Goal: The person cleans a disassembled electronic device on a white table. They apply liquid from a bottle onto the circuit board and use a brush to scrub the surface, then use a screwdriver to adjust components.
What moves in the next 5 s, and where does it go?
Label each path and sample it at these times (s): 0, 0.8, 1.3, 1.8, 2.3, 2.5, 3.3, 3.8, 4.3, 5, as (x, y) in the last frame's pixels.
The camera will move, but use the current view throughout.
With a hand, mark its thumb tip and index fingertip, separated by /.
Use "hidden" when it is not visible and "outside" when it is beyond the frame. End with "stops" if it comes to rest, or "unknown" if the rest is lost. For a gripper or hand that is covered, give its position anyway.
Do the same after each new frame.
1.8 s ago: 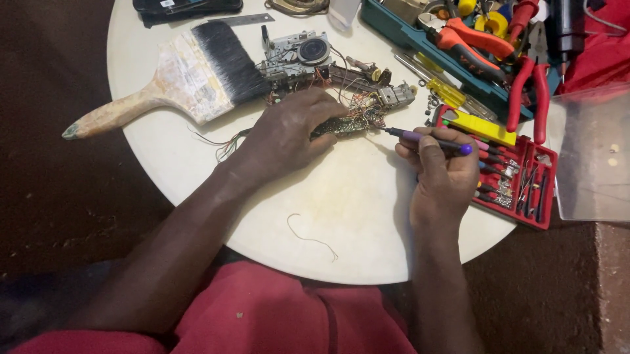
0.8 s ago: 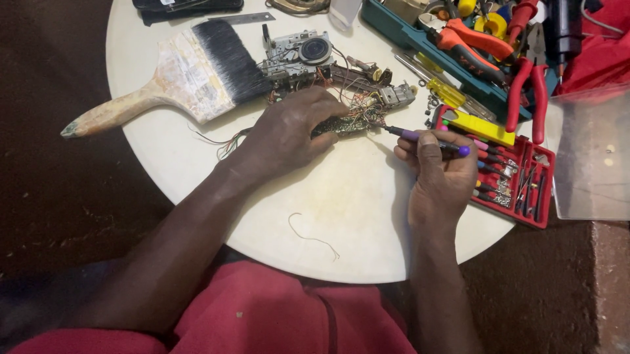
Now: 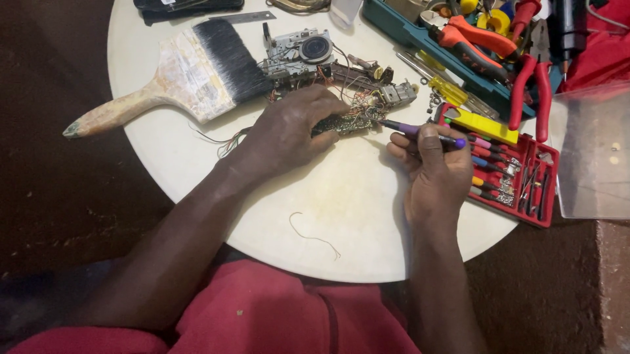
purple-capped precision screwdriver: (421, 133) (415, 143) (416, 146) (416, 148) (416, 151) (410, 152) (424, 156) (461, 140) hidden hidden
wide wooden-handled paintbrush: (183, 81) (183, 81) (183, 81) (183, 81) (183, 81) (183, 81) (183, 81) (183, 81) (170, 50) (80, 82)
disassembled electronic device with green circuit board: (348, 111) (359, 111) (363, 113) (363, 114) (364, 113) (365, 112) (368, 110) (365, 110) (367, 114) (370, 109)
left hand: (333, 135)/(345, 113) (342, 120)/(354, 107) (350, 118)/(347, 113) (351, 118)/(345, 115) (353, 115)/(347, 112) (353, 115)/(349, 112) (351, 119)/(355, 107) (352, 125)/(356, 116) (353, 138)/(355, 126) (344, 153)/(344, 141)
right hand: (426, 127)/(430, 128) (413, 141)/(428, 140) (415, 143)/(427, 144) (416, 148)/(430, 145) (414, 152)/(426, 150) (410, 153)/(422, 153) (426, 155)/(433, 155) (437, 129)/(433, 120) (162, 97)/(169, 99) (132, 91)/(109, 66)

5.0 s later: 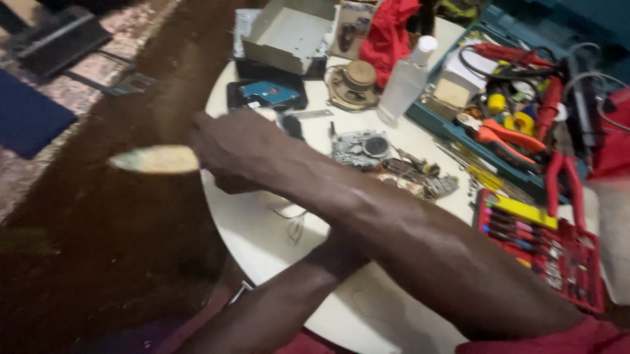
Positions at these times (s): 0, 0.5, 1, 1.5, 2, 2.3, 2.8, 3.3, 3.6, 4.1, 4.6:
purple-capped precision screwdriver: hidden (595, 200) (521, 240) (530, 229) (549, 237) (533, 230) (615, 242) (547, 239) (555, 246) (529, 235) (526, 247)
wide wooden-handled paintbrush: (187, 157) (546, 211) (492, 228) (500, 233) (505, 234) (496, 234) (548, 237) (500, 230) (501, 229) (482, 238) (474, 238)
disassembled electronic device with green circuit board: (404, 177) (407, 196) (403, 193) (402, 197) (403, 199) (403, 200) (400, 200) (402, 201) (400, 201) (398, 197) (395, 195)
left hand: (381, 214)/(380, 203) (402, 208)/(407, 187) (401, 209)/(403, 182) (397, 210)/(401, 182) stops
right hand: (223, 164)/(208, 145) (552, 164)/(576, 183) (513, 206)/(519, 206) (501, 199)/(522, 220) (509, 205)/(531, 220) (508, 201)/(523, 205) (581, 201)/(612, 211) (516, 203)/(527, 203) (522, 202)/(531, 204) (507, 202)/(507, 203) (491, 210)/(495, 211)

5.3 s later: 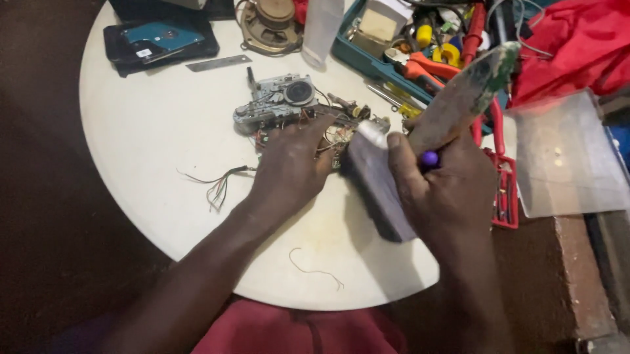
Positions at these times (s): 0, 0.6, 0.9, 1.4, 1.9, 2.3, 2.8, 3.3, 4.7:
purple-capped precision screwdriver: (429, 158) (457, 196) (341, 209) (361, 193) (374, 194) (382, 192) (590, 169) outside hidden
wide wooden-handled paintbrush: (399, 162) (371, 207) (268, 195) (253, 186) (261, 189) (280, 179) (445, 175) (611, 86) (550, 103)
disassembled electronic device with green circuit board: (333, 140) (290, 161) (281, 153) (261, 153) (264, 164) (278, 164) (290, 163) (294, 165) (287, 163)
left hand: (331, 155)/(334, 115) (264, 198)/(246, 161) (267, 190)/(251, 163) (267, 194)/(247, 172) (262, 194)/(244, 175) (262, 194)/(245, 172) (264, 195)/(247, 170) (267, 199)/(248, 170) (256, 203)/(237, 172)
right hand: (406, 140)/(412, 136) (408, 176)/(405, 177) (316, 203)/(302, 184) (322, 187)/(317, 175) (353, 201)/(328, 166) (365, 214)/(342, 166) (544, 114)/(535, 121) outside (510, 48)/(542, 53)

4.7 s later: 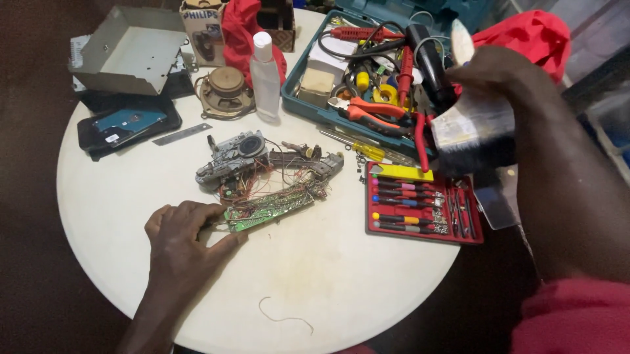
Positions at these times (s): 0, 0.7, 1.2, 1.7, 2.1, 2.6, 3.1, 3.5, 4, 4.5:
purple-capped precision screwdriver: hidden (450, 42) (406, 118) (345, 224) (335, 235) (339, 204) (346, 218) (345, 212) (352, 212) (355, 210)
wide wooden-handled paintbrush: (472, 116) (447, 93) (414, 94) stops
disassembled electronic device with green circuit board: (268, 200) (266, 201) (266, 201) (264, 203) (267, 200) (268, 193) (273, 190) (291, 181) (291, 178) (283, 182)
left hand: (244, 240)/(223, 214) (239, 244)/(218, 217) (237, 234)/(220, 210) (240, 238)/(218, 213) (240, 235)/(220, 208) (233, 219)/(225, 203) (236, 214)/(229, 196) (277, 187)/(275, 180) (276, 178)/(269, 174) (260, 172)/(259, 173)
right hand: (446, 73)/(476, 72) (429, 52)/(450, 59) (479, 103)/(471, 126) (324, 218)/(339, 217) (315, 232)/(323, 225) (316, 202)/(323, 190) (317, 213)/(330, 203) (321, 205)/(324, 196) (326, 204)/(332, 198) (331, 203)/(336, 198)

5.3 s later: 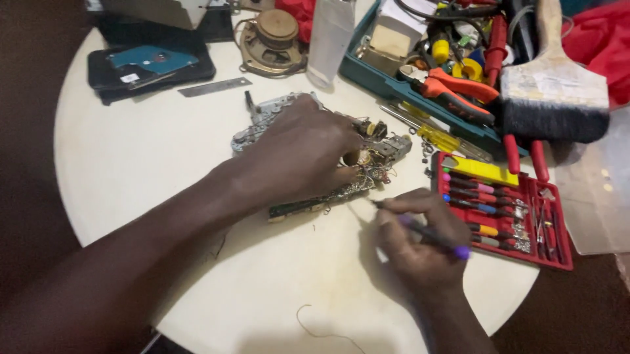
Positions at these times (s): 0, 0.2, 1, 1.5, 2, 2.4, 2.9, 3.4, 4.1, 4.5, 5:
purple-capped precision screwdriver: (419, 228) (429, 220) (415, 212) (408, 218) (422, 216) (418, 216) (431, 214) (435, 215) (434, 209) (450, 217) (436, 206)
disassembled electronic device with green circuit board: (345, 187) (352, 185) (356, 178) (355, 180) (358, 181) stops
left hand: (358, 176)/(346, 174) (357, 185)/(358, 174) (353, 177)/(346, 176) (349, 177)/(345, 176) (350, 179)/(349, 180) (349, 178)/(355, 180) (348, 184)/(365, 177) (351, 186)/(365, 179) (348, 186)/(361, 181) (348, 183)/(359, 183) (346, 183)/(355, 186)
right hand: (387, 215)/(389, 207) (398, 207)/(403, 203) (387, 201)/(393, 194) (380, 208)/(382, 196) (392, 204)/(396, 199) (389, 204)/(393, 197) (404, 200)/(408, 195) (405, 199)/(410, 194) (406, 196)/(414, 188) (418, 201)/(421, 197) (412, 187)/(410, 175)

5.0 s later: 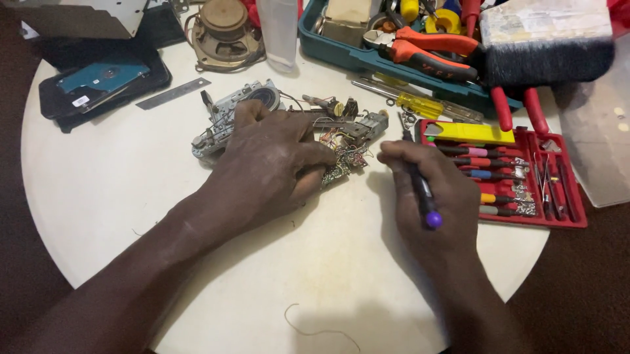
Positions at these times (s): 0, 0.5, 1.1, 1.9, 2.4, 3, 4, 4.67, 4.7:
purple-capped precision screwdriver: (418, 177) (397, 176) (405, 170) (411, 175) (397, 179) (412, 183) (383, 196) (376, 188) (377, 188)
disassembled electronic device with green circuit board: (338, 165) (338, 164) (332, 162) (329, 164) (332, 166) (350, 159) (355, 159) (349, 155) (350, 155)
left hand: (322, 167)/(333, 169) (328, 169)/(336, 163) (316, 165)/(321, 169) (316, 168)/(327, 147) (312, 169)/(325, 149) (337, 161)/(323, 177) (342, 169)/(335, 171) (351, 151)/(336, 158) (350, 151)/(336, 158)
right hand: (391, 161)/(386, 149) (369, 174)/(364, 161) (383, 176)/(371, 164) (385, 174)/(379, 158) (373, 183)/(366, 168) (387, 175)/(381, 160) (358, 188)/(360, 177) (356, 180)/(353, 173) (356, 180)/(354, 175)

